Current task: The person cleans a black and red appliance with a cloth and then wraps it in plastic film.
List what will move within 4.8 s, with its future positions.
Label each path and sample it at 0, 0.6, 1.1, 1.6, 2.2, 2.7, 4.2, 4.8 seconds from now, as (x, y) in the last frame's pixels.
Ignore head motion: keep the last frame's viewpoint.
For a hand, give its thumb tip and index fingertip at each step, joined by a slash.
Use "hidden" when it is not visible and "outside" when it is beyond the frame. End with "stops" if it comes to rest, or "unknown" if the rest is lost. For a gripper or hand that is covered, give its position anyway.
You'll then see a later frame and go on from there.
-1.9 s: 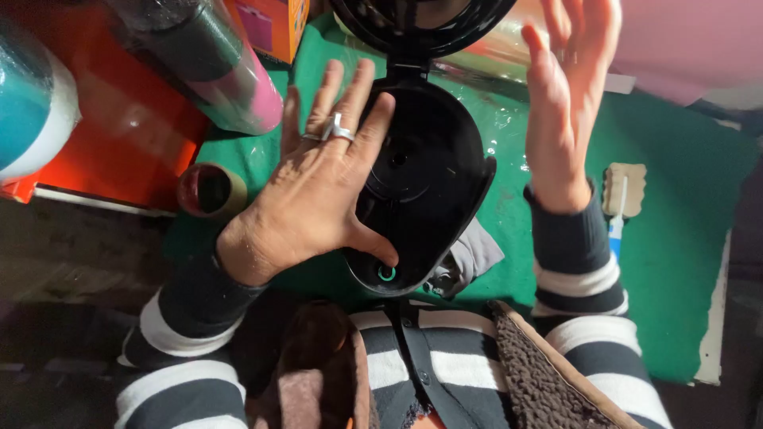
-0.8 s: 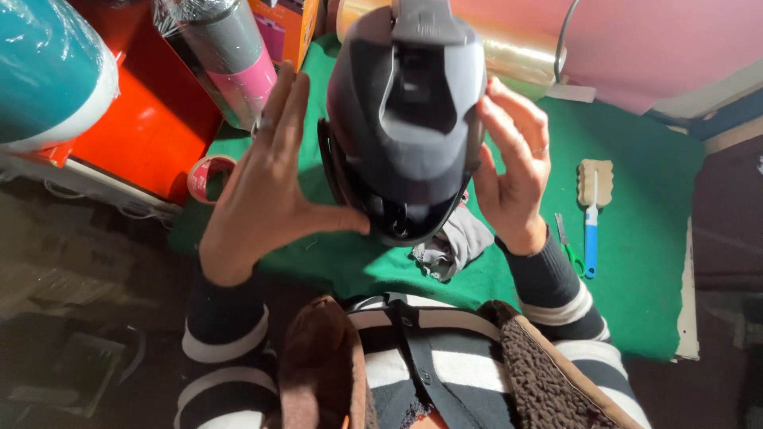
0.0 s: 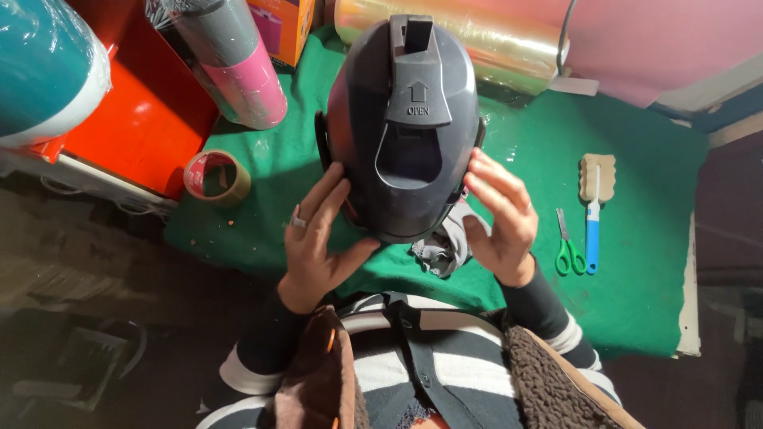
black and red thermos appliance: (403, 129) (404, 137) (407, 140) (406, 128) (402, 112) (402, 119) (411, 125) (412, 115)
left hand: (378, 236)/(341, 182) (359, 242)/(349, 206) (371, 245)/(362, 212) (363, 233)/(350, 196) (350, 172)/(333, 35) (357, 195)/(335, 35) (443, 227)/(414, 159) (428, 296)/(431, 280)
right hand: (467, 209)/(469, 177) (462, 231)/(464, 204) (451, 231)/(457, 214) (461, 218)/(470, 192) (470, 185)/(484, 46) (457, 195)/(479, 51) (466, 168)/(492, 80) (465, 159)/(501, 71)

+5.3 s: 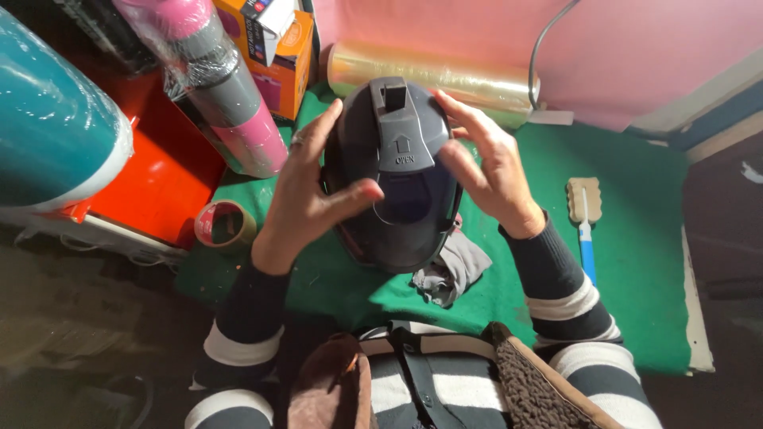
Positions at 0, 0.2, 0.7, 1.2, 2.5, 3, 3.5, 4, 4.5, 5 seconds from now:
black and red thermos appliance: (392, 173) (396, 174) (402, 184) (400, 186) (400, 183) (397, 181) (397, 185) (397, 191) (404, 185) (401, 179)
left hand: (378, 190)/(330, 101) (341, 148)/(333, 107) (409, 210)/(359, 113) (418, 212)/(371, 90) (424, 196)/(352, 99) (421, 196)/(344, 96) (428, 211)/(348, 112) (421, 218)/(342, 117) (413, 203)/(327, 118) (346, 128)/(347, 89)
right hand: (434, 165)/(443, 92) (463, 131)/(451, 82) (425, 97)/(413, 64) (428, 124)/(408, 90) (484, 121)/(443, 110) (459, 110)/(435, 89) (414, 130)/(386, 101) (374, 163)/(379, 85) (350, 106)/(354, 94) (433, 81)/(396, 71)

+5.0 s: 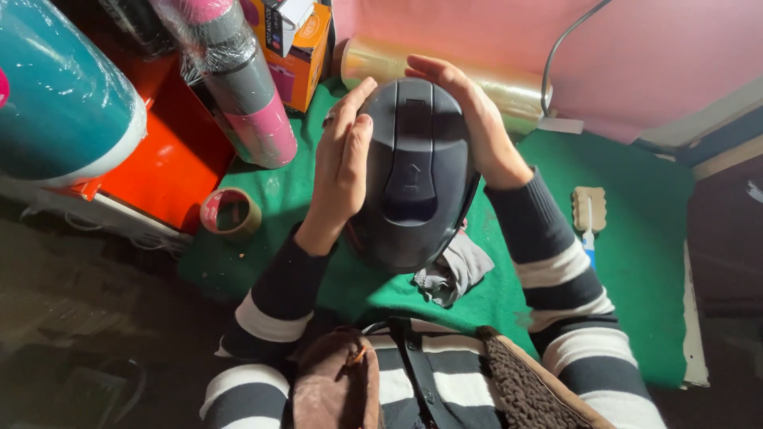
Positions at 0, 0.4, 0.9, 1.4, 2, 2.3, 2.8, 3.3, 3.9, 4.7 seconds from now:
black and red thermos appliance: (412, 175) (415, 179) (416, 184) (407, 165) (406, 164) (405, 165) (405, 169) (412, 158) (411, 154) (399, 161)
left hand: (361, 122)/(362, 83) (386, 147)/(368, 87) (444, 234)/(415, 145) (450, 252)/(442, 191) (450, 240)/(441, 188) (451, 239)/(442, 187) (451, 248)/(443, 194) (329, 176)/(351, 134) (385, 129)/(367, 86) (354, 175)/(342, 133)
right hand: (449, 78)/(411, 67) (452, 106)/(420, 69) (450, 110)/(413, 82) (413, 95)/(412, 85) (385, 89)/(403, 83) (382, 93)/(401, 86) (386, 93)/(407, 94) (453, 61)/(456, 55) (434, 170)/(458, 84) (447, 236)/(509, 145)

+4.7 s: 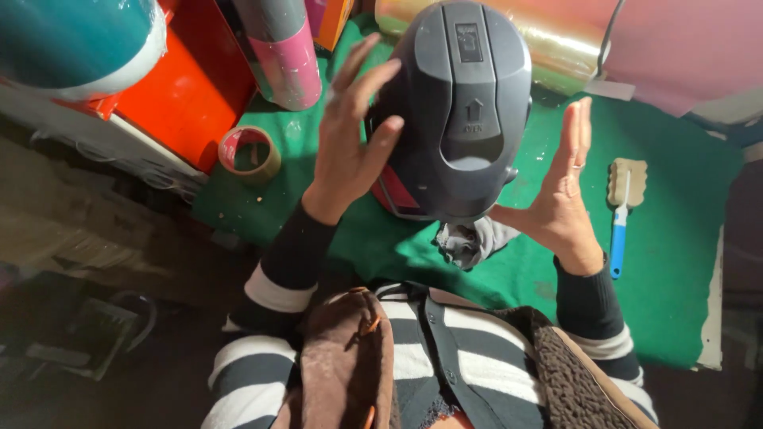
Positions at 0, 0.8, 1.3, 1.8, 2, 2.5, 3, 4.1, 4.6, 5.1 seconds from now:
black and red thermos appliance: (451, 113) (451, 138) (318, 132) (287, 132) (280, 127) (286, 117) (305, 141) (351, 173) (333, 164) (334, 160)
grey and pink cloth: (473, 242) (473, 242) (473, 242) (473, 242) (473, 242) (483, 187) (375, 189) (439, 176) (394, 203) (419, 198)
left hand: (397, 123)/(391, 70) (411, 245)/(368, 132) (326, 209)/(305, 159) (306, 210)/(287, 174) (306, 209)/(294, 182) (294, 214)/(287, 207) (289, 226)/(289, 213) (328, 256)/(319, 268) (360, 264)/(345, 249) (355, 259)/(344, 250)
right hand: (479, 203)/(579, 111) (466, 207)/(465, 181) (373, 213)/(386, 122) (385, 221)/(376, 135) (433, 252)/(419, 185) (481, 218)/(468, 189) (403, 247)/(384, 235) (454, 205)/(439, 206) (430, 237)/(439, 225) (466, 203)/(474, 183)

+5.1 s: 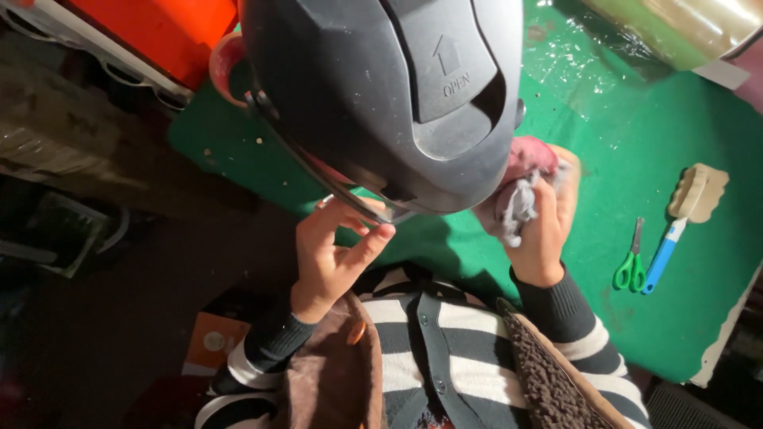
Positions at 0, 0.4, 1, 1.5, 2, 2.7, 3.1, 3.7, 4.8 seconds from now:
black and red thermos appliance: (387, 93) (378, 97) (394, 108) (377, 108) (405, 110) (426, 112) (410, 96) (373, 65) (357, 41)
grey and pink cloth: (520, 191) (473, 221) (422, 254) (440, 248) (447, 252) (397, 242) (402, 247) (633, 388) hidden
left hand: (389, 226)/(376, 211) (391, 239)/(384, 220) (393, 246)/(345, 210) (400, 246)/(378, 213) (345, 210)/(376, 215) (366, 224)/(364, 219) (366, 214)/(331, 188) (361, 179)/(363, 188) (237, 71)/outside
right hand: (534, 177)/(551, 154) (490, 178)/(472, 147) (422, 227)/(405, 207) (450, 206)/(422, 181) (435, 265)/(464, 292) (416, 244)/(424, 276) (403, 249)/(433, 290) (505, 254)/(582, 310) (294, 133)/(242, 80)

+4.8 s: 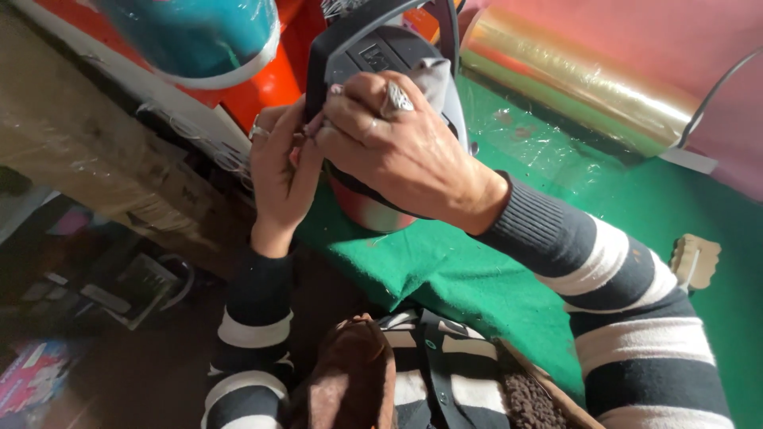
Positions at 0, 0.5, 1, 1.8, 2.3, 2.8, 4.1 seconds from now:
black and red thermos appliance: (384, 125) (395, 124) (393, 123) (375, 137) (384, 116) (381, 109) (397, 137)
grey and pink cloth: (432, 86) (441, 15) (466, 74) (386, 68) (427, 97) (397, 129) (326, 105)
left hand: (318, 138)/(306, 97) (334, 147)/(310, 100) (329, 145)/(306, 103) (326, 140)/(305, 94) (327, 148)/(305, 91) (290, 153)/(283, 89) (365, 210)/(364, 206)
right hand: (345, 158)/(326, 128) (436, 39)/(435, 7) (459, 94)/(459, 56) (386, 58)/(384, 21) (338, 141)/(323, 117) (327, 155)/(334, 153) (341, 133)/(324, 79)

